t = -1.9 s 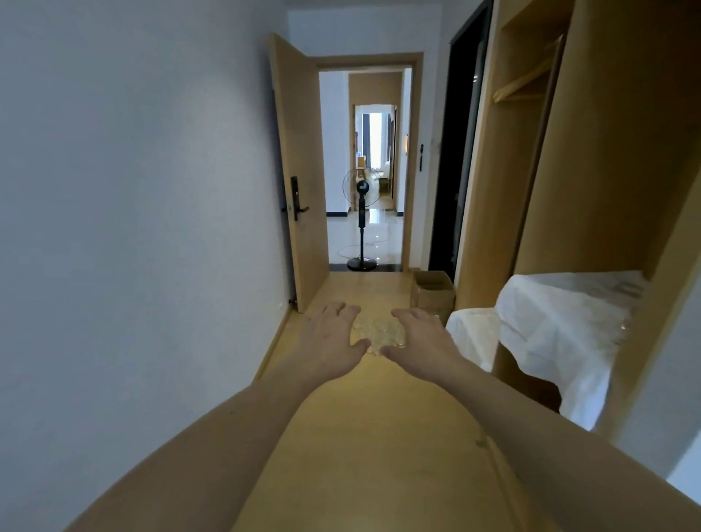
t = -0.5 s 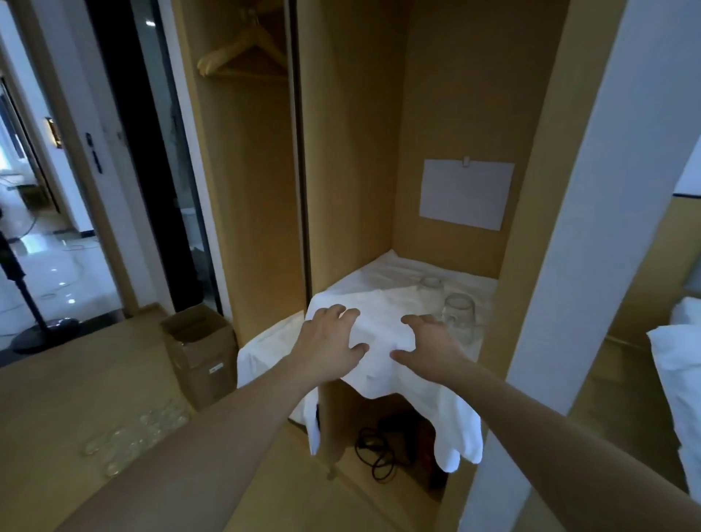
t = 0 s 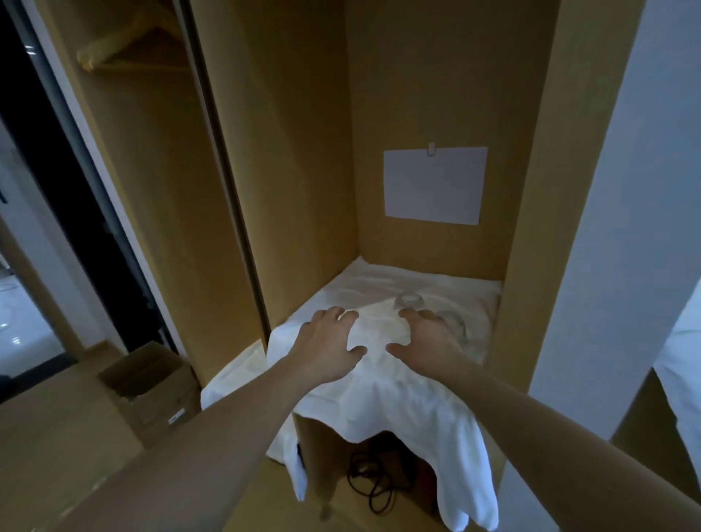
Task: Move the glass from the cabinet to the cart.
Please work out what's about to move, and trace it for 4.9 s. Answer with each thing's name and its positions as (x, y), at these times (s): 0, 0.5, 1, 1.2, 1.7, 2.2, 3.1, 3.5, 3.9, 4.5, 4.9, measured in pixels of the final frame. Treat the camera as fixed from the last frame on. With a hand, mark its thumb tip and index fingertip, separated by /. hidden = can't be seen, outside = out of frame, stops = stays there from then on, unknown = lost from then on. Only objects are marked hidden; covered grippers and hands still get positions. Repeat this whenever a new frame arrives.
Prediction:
plain clear glass tumbler: (409, 308) (409, 308) (409, 308) (421, 315) (414, 321) (386, 338) outside hidden hidden hidden hidden
dimpled glass mug with handle: (451, 328) (451, 328) (451, 328) (440, 342) (437, 344) (422, 369) hidden hidden hidden hidden hidden
left hand: (366, 343)/(355, 309) (397, 318)/(396, 289) (413, 320)/(428, 287) (418, 330)/(437, 300) (401, 326)/(427, 305) (374, 351)/(398, 319) outside unknown
right hand: (385, 343)/(403, 310) (417, 318)/(439, 298) (420, 337)/(443, 309) (425, 347)/(441, 314) (421, 352)/(444, 319) (400, 384)/(440, 352) unknown

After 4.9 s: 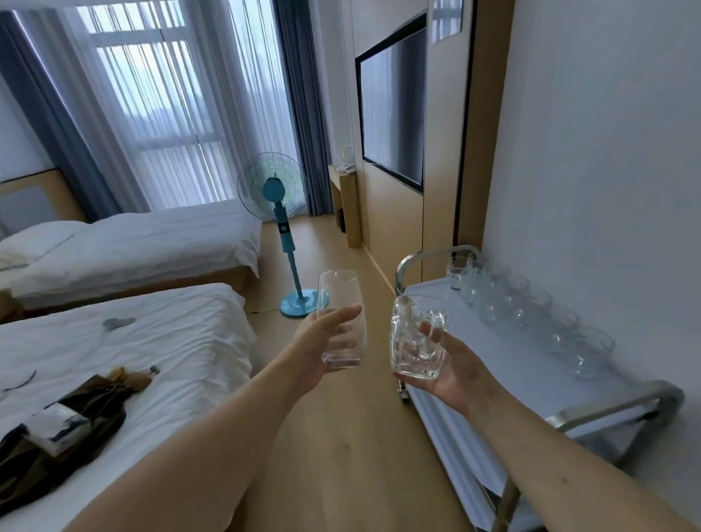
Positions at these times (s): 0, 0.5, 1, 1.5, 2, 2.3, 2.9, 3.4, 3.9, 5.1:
plain clear glass tumbler: (342, 318) (393, 306) (423, 283) (438, 283) (456, 295) (464, 298) (473, 306) (472, 309) stops
dimpled glass mug with handle: (417, 338) (455, 321) (469, 306) (475, 311) (499, 320) (509, 319) (503, 320) (503, 319) (503, 319) (512, 317)
left hand: (363, 310)/(349, 313) (416, 300)/(401, 306) (437, 271)/(432, 290) (449, 273)/(442, 284) (470, 296)/(455, 291) (474, 309)/(462, 294) (473, 317)/(472, 299) (466, 319)/(474, 301) stops
right hand: (416, 326)/(402, 325) (458, 311)/(450, 312) (468, 299)/(467, 301) (470, 306)/(476, 307) (482, 320)/(507, 319) (488, 323)/(521, 322) (484, 330)/(516, 321) (515, 291)/(545, 286) (521, 303)/(542, 284) (489, 310)/(515, 299)

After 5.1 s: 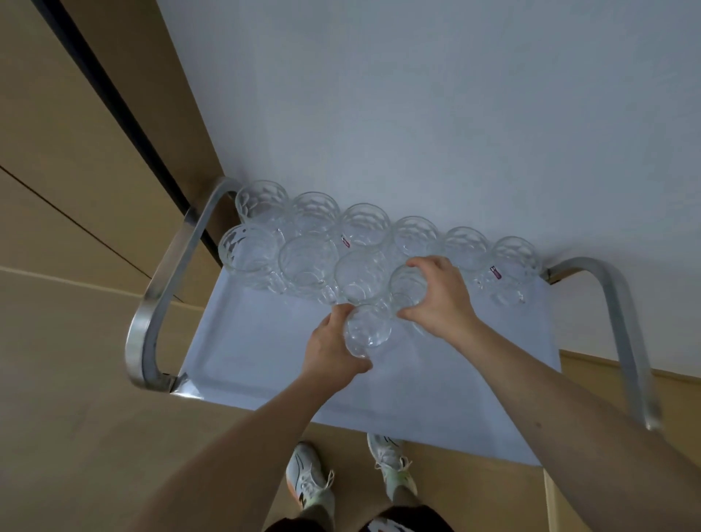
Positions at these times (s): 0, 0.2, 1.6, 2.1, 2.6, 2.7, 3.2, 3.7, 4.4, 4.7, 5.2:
plain clear glass tumbler: (367, 330) (366, 329) outside (249, 518) (281, 444) (280, 439) (276, 414) (281, 381) (293, 360) (295, 367) (295, 367)
left hand: (372, 366)/(353, 312) (371, 366)/(353, 311) outside/(248, 504) (281, 513)/(254, 460) (308, 424)/(283, 390) (308, 413)/(282, 382) (307, 378)/(277, 357) (312, 338)/(282, 325) (314, 316)/(288, 306) (307, 323)/(284, 310) (295, 365)/(286, 347)
right hand: (397, 315)/(407, 266) (397, 313)/(410, 265) outside/(354, 471) (308, 505)/(332, 449) (319, 423)/(336, 389) (317, 412)/(335, 380) (312, 390)/(322, 368) stops

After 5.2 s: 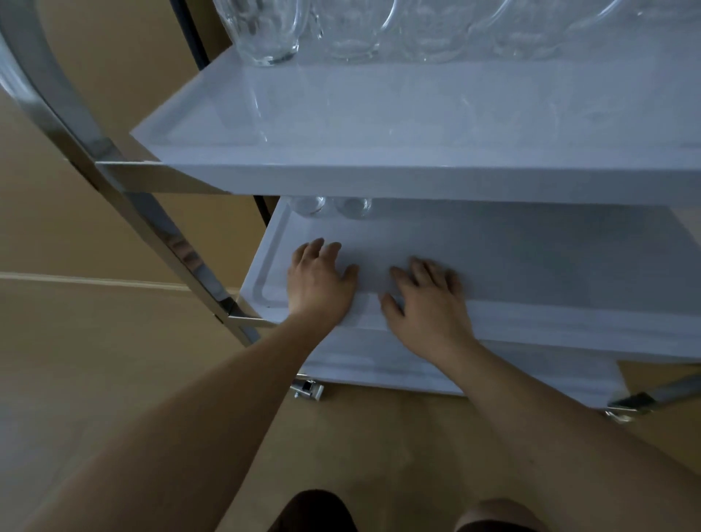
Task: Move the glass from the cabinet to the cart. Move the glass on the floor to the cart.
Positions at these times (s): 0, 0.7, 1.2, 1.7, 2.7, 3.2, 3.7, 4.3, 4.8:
left hand: (351, 261)/(333, 240) (574, 198)/(450, 137) unknown
right hand: (384, 295)/(395, 269) outside/(700, 252) unknown

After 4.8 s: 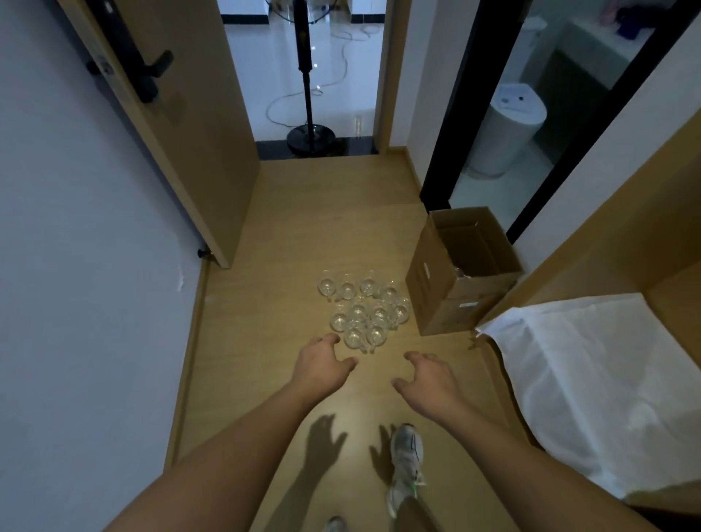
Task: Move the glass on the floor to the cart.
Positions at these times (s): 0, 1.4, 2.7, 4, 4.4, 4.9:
dimpled glass mug with handle: (354, 338) (354, 338) (349, 314) (80, 82) outside hidden
dimpled glass mug with handle: (376, 336) (376, 336) (388, 316) (196, 63) (39, 133) hidden
left hand: (356, 355)/(336, 338) (366, 342)/(367, 344) (351, 315)/(355, 322) (93, 66)/(114, 79) outside unknown
right hand: (390, 377)/(406, 354) (370, 345)/(374, 345) (389, 318)/(388, 323) (209, 44)/(217, 58) (55, 115)/(84, 125) unknown

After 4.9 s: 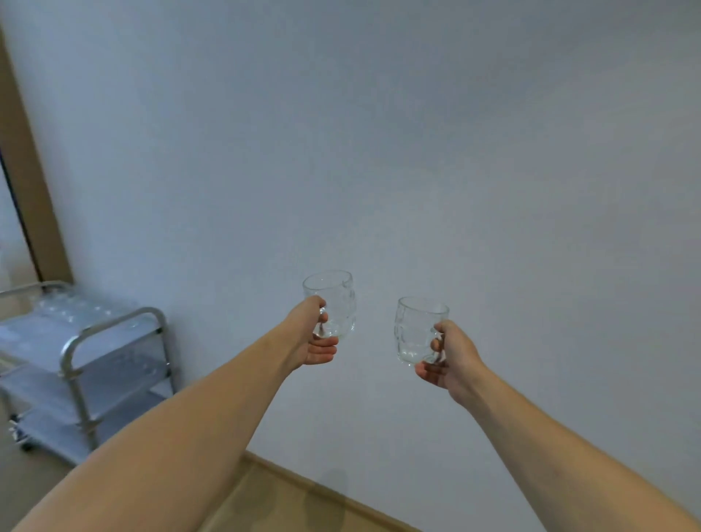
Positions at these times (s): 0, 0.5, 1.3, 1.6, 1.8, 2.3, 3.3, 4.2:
dimpled glass mug with handle: (331, 305) (131, 309) outside outside outside outside outside (55, 312)
dimpled glass mug with handle: (421, 330) (223, 319) (50, 295) (39, 303) (30, 310) outside (26, 311) (76, 316)
left hand: (326, 308)/(328, 322) (130, 312)/(134, 326) outside outside outside outside outside (56, 318)/(54, 324)
right hand: (431, 329)/(432, 342) (241, 319)/(238, 331) (67, 296)/(67, 308) (52, 304)/(51, 315) (43, 312)/(42, 323) (5, 305)/(4, 314) (37, 313)/(31, 321) (82, 318)/(71, 325)

